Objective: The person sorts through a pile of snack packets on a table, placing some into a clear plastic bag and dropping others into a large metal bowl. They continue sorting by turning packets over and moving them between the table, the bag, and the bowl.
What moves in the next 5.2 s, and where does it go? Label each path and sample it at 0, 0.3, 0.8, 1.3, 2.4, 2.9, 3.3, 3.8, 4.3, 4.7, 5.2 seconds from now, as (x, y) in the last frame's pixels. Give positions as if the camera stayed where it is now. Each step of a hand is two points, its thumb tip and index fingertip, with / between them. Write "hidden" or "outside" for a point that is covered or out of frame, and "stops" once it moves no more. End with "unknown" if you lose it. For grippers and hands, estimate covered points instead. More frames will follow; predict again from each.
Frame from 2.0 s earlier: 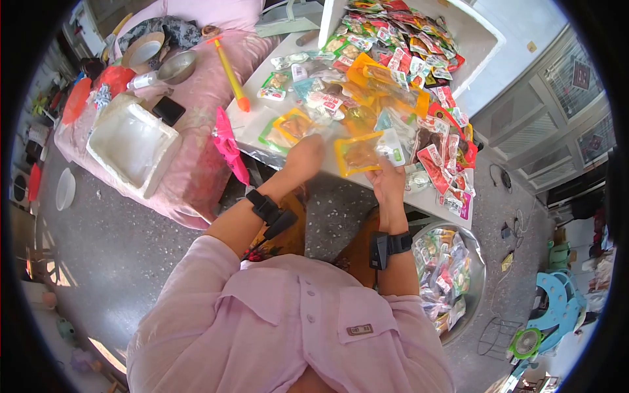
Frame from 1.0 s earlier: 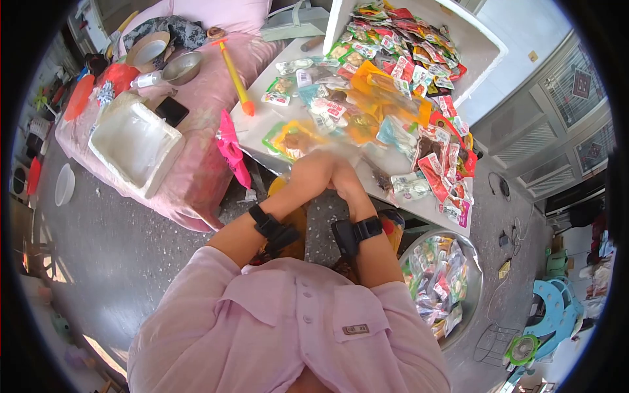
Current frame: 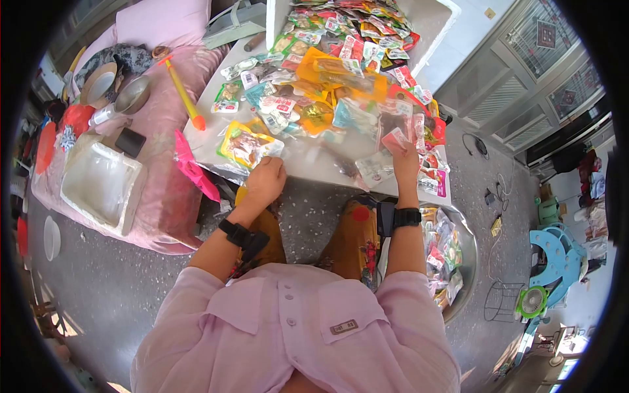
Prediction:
yellow-edged snack packet: hidden hidden hidden (347, 95) (359, 136) (332, 170) (326, 202) (325, 208) (318, 176) (309, 182) (280, 151)
left hand: (281, 168)/(279, 166) (281, 167)/(278, 167) (280, 169)/(279, 170) (280, 169)/(279, 169) (283, 171)/(279, 168) (285, 174)/(284, 158) (300, 207)/(303, 193) (297, 192)/(289, 184) (277, 172)/(273, 171) (274, 169)/(270, 168) (283, 178)/(281, 175)
right hand: (396, 149)/(400, 144) (392, 150)/(399, 147) (363, 117)/(368, 115) (338, 106)/(353, 104) (374, 144)/(376, 140) (356, 175)/(357, 171) (347, 196)/(341, 191) (344, 206)/(340, 199) (337, 181)/(334, 171) (328, 183)/(325, 174) (288, 161)/(285, 152)

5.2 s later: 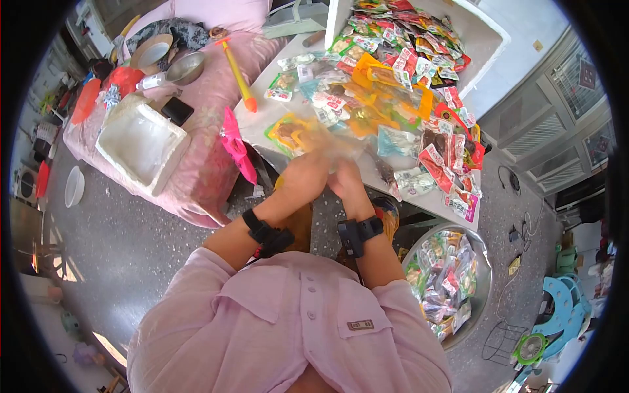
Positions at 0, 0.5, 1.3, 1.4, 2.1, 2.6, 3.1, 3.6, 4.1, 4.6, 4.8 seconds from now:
yellow-edged snack packet: (326, 144) (312, 132) (303, 129) (309, 122) (351, 210) hidden hidden hidden hidden hidden hidden
clear zip bag with yellow packets: (309, 139) (304, 135) (307, 132) (311, 124) (361, 206) (421, 259) (433, 272) (433, 265) stops
left hand: (326, 170)/(324, 166) (320, 172)/(322, 162) (294, 96)/(295, 91) (295, 81)/(298, 82) (324, 173)/(329, 171) (365, 221)/(367, 220) outside outside unknown
right hand: (333, 155)/(331, 146) (323, 146)/(320, 140) (367, 146)/(372, 137) (370, 139)/(378, 127) (392, 213)/(392, 205) (422, 267)/(422, 265) (442, 282)/(442, 285) (448, 272)/(447, 277) unknown

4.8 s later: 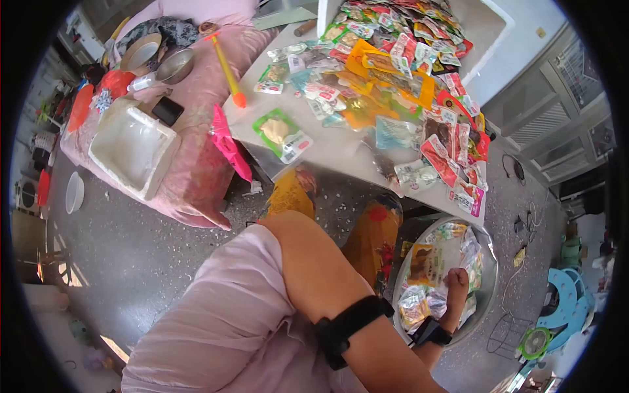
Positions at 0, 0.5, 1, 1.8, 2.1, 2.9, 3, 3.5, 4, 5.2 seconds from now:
clear zip bag with yellow packets: (432, 263) (436, 274) (464, 293) (453, 271) stops
clear zip bag for blue packets: hidden hidden hidden hidden hidden hidden hidden (135, 150) (143, 154) (267, 174)
left hand: outside (336, 211)/(342, 206) (320, 209)/(326, 205) (290, 196)/(294, 189) (274, 187)/(277, 175) (242, 142)/(238, 129) (199, 134)/(192, 123) (156, 155)/(152, 155) (165, 166)/(160, 158) (286, 199)/(279, 202)
right hand: (451, 272)/(450, 274) (442, 280)/(441, 281) (479, 300)/(477, 301) (398, 204)/(403, 199) (373, 188)/(377, 179) (352, 197)/(353, 190) (351, 202)/(352, 195) (351, 209)/(352, 202) (345, 213)/(345, 206) (308, 197)/(305, 193)

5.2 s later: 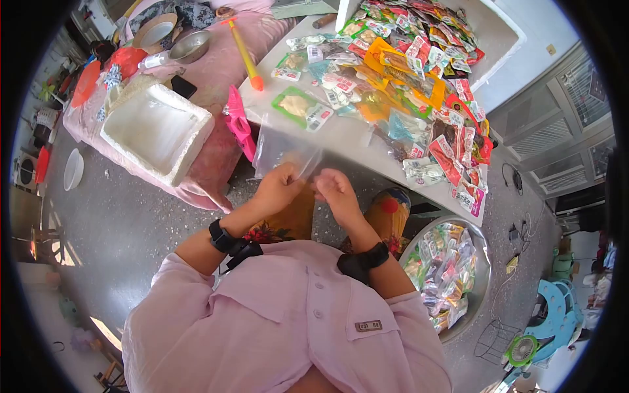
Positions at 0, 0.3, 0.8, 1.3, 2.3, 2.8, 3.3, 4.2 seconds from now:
clear zip bag for blue packets: (286, 154) (303, 158) (344, 133) (341, 135) (336, 136) (337, 136) (345, 139) (346, 136)
light blue snack packet: (424, 171) (424, 171) (424, 171) (423, 170) (411, 177) (404, 177) (387, 162) (354, 132)
left hand: (301, 181)/(293, 183) (319, 187)/(313, 189) (342, 156)/(336, 156) (353, 159)/(346, 158) (363, 163)/(357, 161) (362, 161)/(356, 160) (368, 167)/(364, 165) (368, 174)/(366, 170)
right hand: (323, 180)/(319, 177) (325, 176)/(319, 175) (378, 177)/(396, 161) (406, 189)/(416, 174) (441, 188)/(441, 181) (432, 189)/(431, 181) (408, 178)/(408, 171) (374, 162)/(372, 156)

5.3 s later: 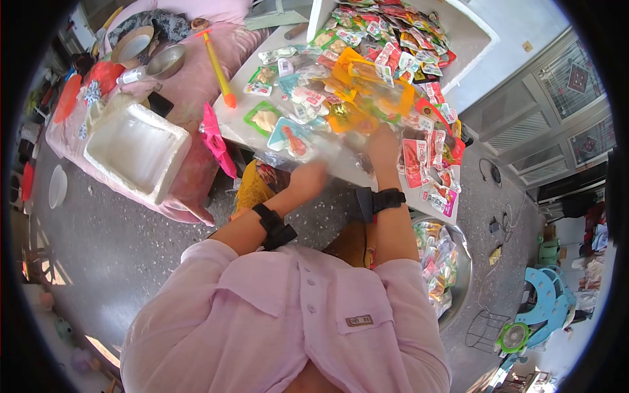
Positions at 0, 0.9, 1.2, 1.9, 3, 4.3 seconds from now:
light blue snack packet: (378, 136) (381, 179) (352, 205) (372, 191) (310, 158) (287, 145)
left hand: (324, 172)/(322, 170) (350, 186)/(346, 168) (360, 208)/(364, 199) (338, 185)/(334, 172) (335, 182)/(332, 181) (329, 174)/(325, 173)
right hand: (374, 130)/(379, 131) (414, 172)/(410, 168) (386, 183)/(382, 173) (387, 208)/(387, 201) (338, 175)/(336, 173) (403, 148)/(408, 145)

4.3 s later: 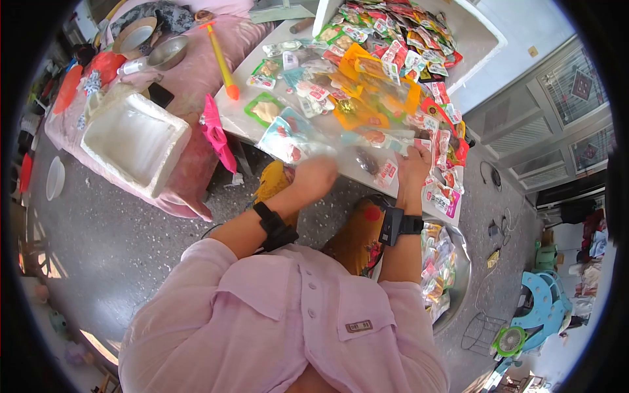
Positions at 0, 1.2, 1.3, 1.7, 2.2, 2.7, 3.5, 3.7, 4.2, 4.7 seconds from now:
clear zip bag for blue packets: (298, 142) (299, 146) (298, 144) (295, 141) (328, 144) (323, 198) (360, 241) (359, 250) (377, 257) (420, 288)
light blue snack packet: (378, 140) (296, 141) (295, 139) (290, 136) (299, 159) (311, 191) (353, 239) (352, 247) (366, 254) (416, 287)
left hand: (333, 170)/(330, 169) (333, 181)/(330, 178) (330, 179)/(328, 176) (322, 171)/(319, 170) (333, 117)/(331, 122) (353, 220)/(354, 215) (324, 237)/(339, 199) (330, 262)/(343, 241) (336, 247)/(345, 227) (308, 211)/(313, 200)
right hand: (409, 147)/(414, 144) (332, 181)/(334, 174) (329, 176)/(328, 170) (329, 163)/(324, 158) (372, 161)/(376, 153) (370, 187)/(365, 187) (378, 239)/(379, 241) (369, 245)/(371, 243) (391, 259)/(390, 250) (422, 304)/(422, 302)

